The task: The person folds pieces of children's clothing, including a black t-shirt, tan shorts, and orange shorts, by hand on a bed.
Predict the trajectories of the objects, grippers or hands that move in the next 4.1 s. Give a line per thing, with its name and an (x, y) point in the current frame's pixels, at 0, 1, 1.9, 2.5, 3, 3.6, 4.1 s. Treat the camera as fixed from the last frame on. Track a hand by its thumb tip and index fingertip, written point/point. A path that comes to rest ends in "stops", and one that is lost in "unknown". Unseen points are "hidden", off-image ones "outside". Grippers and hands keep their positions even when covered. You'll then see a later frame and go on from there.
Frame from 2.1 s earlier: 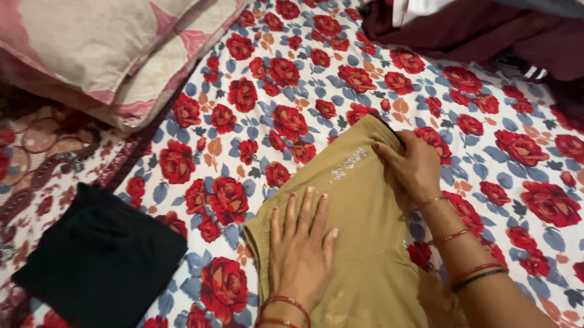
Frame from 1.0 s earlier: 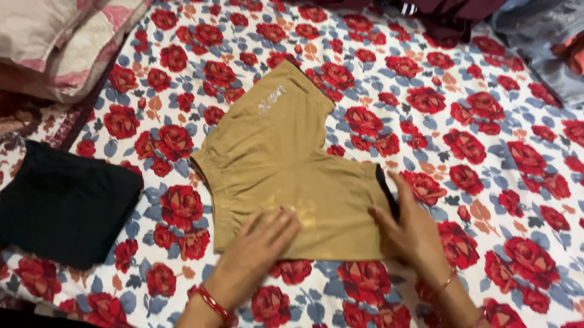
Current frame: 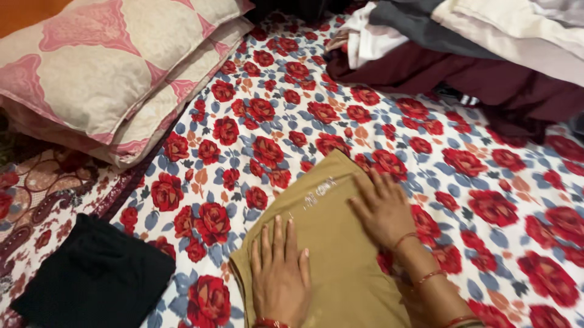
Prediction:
tan shorts: (328, 255) (337, 289) outside (353, 299) (349, 233) (352, 263) (356, 274)
left hand: (304, 251)/(287, 221) (263, 249)/(238, 215) outside/(249, 304) (281, 296)/(257, 283) (288, 213)/(263, 204) (350, 265)/(370, 241) (364, 218)/(361, 212)
right hand: (348, 205)/(355, 175) (362, 201)/(360, 192) outside (430, 296)/(444, 282) (411, 282)/(449, 245) (412, 251)/(421, 234) (416, 254)/(422, 235)

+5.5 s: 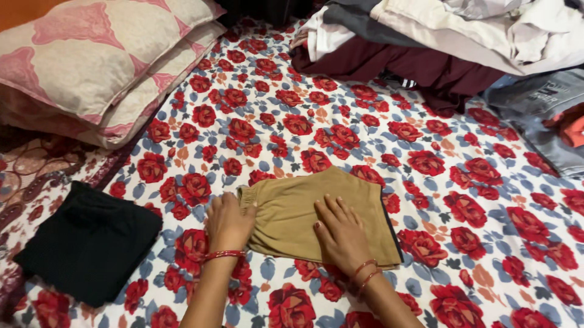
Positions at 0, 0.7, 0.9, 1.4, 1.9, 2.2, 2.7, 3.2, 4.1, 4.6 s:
tan shorts: (315, 217) (355, 219) (347, 218) (352, 232) (353, 228) (352, 229) (349, 230) (350, 229) (345, 219) (344, 223)
left hand: (258, 204)/(234, 203) (355, 218)/(346, 190) (348, 267)/(340, 241) (314, 244)/(309, 241) (314, 245)/(313, 241) (312, 244)/(306, 253) (317, 251)/(309, 259) (315, 262)/(311, 261) (339, 228)/(328, 200) (309, 224)/(296, 200)
right hand: (317, 224)/(318, 201) (384, 216)/(398, 196) (343, 218)/(336, 195) (321, 185)/(328, 182) (328, 177)/(331, 181) (325, 177)/(329, 180) (325, 179)/(330, 180) (324, 178)/(328, 180) (357, 233)/(367, 206) (364, 215)/(362, 214)

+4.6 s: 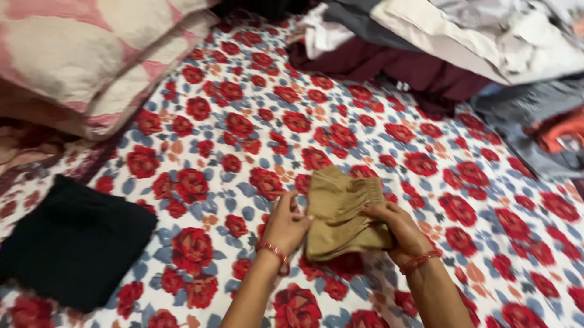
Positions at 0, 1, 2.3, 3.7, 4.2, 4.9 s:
tan shorts: (347, 214) (157, 165) hidden hidden (169, 172) (169, 172)
orange shorts: (563, 132) (563, 132) (563, 132) (569, 173) (542, 237) (527, 247)
left hand: (313, 216)/(299, 192) (104, 180)/(92, 164) (450, 208)/(438, 180) (478, 193)/(474, 192) (395, 223)/(394, 227) (468, 204)/(434, 193)
right hand: (369, 206)/(364, 205) (173, 138)/(172, 132) (470, 209)/(483, 189) (460, 260)/(459, 251) (505, 228)/(519, 213) (496, 223)/(487, 187)

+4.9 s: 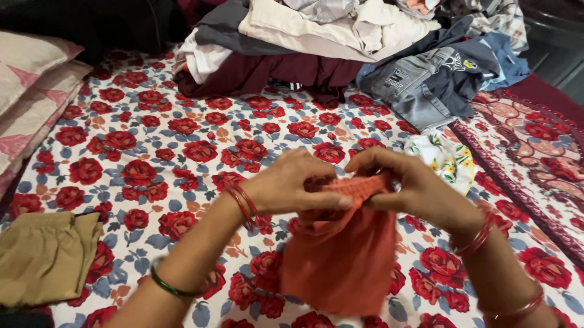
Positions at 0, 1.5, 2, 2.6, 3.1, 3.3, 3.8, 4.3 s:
orange shorts: (342, 241) (292, 208) (291, 243) (281, 241) (292, 241) stops
left hand: (342, 195)/(318, 192) (249, 199)/(236, 194) (235, 248)/(219, 247) (235, 201)/(227, 196) (249, 173)/(236, 175) (247, 169)/(242, 171) (245, 169)/(237, 170) (326, 315)/(329, 304)
right hand: (371, 203)/(354, 174) (316, 230)/(339, 215) (347, 260)/(352, 224) (314, 194)/(316, 187) (290, 171)/(303, 166) (290, 170)/(299, 163) (312, 177)/(318, 163) (348, 251)/(355, 240)

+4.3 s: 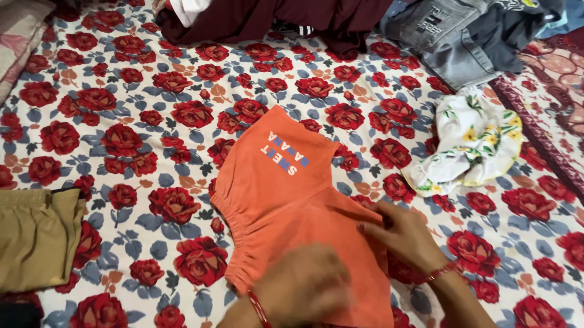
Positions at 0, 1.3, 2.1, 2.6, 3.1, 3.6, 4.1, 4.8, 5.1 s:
orange shorts: (297, 210) (292, 189) (319, 238) (345, 256) (335, 255) (330, 246) (286, 180) (286, 180) (292, 179)
left hand: (337, 299)/(340, 288) (266, 189)/(249, 162) (241, 208)/(234, 192) (256, 269)/(269, 261) (309, 231)/(300, 199) (284, 233)/(260, 213) (275, 171)/(267, 149) (243, 194)/(189, 174) (249, 192)/(210, 182)
right hand: (360, 225)/(368, 213) (271, 176)/(262, 143) (369, 157)/(359, 154) (434, 296)/(412, 286) (316, 243)/(315, 210) (350, 205)/(343, 170) (280, 176)/(275, 154) (273, 199)/(276, 166) (272, 207)/(272, 178)

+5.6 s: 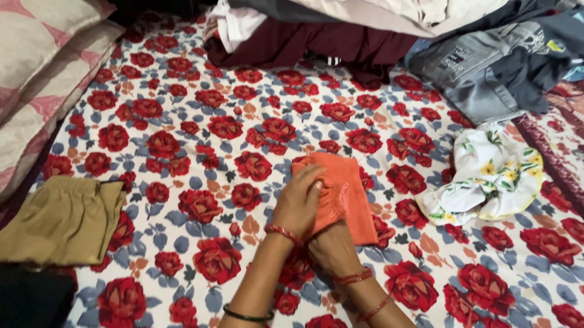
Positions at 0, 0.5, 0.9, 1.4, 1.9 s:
orange shorts: (335, 196) (326, 197) (326, 197) (326, 196) (280, 207)
left hand: (318, 184)/(321, 170) (344, 207)/(331, 175) (355, 257)/(341, 225) (336, 265)/(338, 252) (243, 203)/(253, 200)
right hand: (306, 228)/(301, 204) (359, 196)/(361, 176) (318, 180)/(316, 165) (341, 199)/(368, 179) (292, 180)/(297, 157)

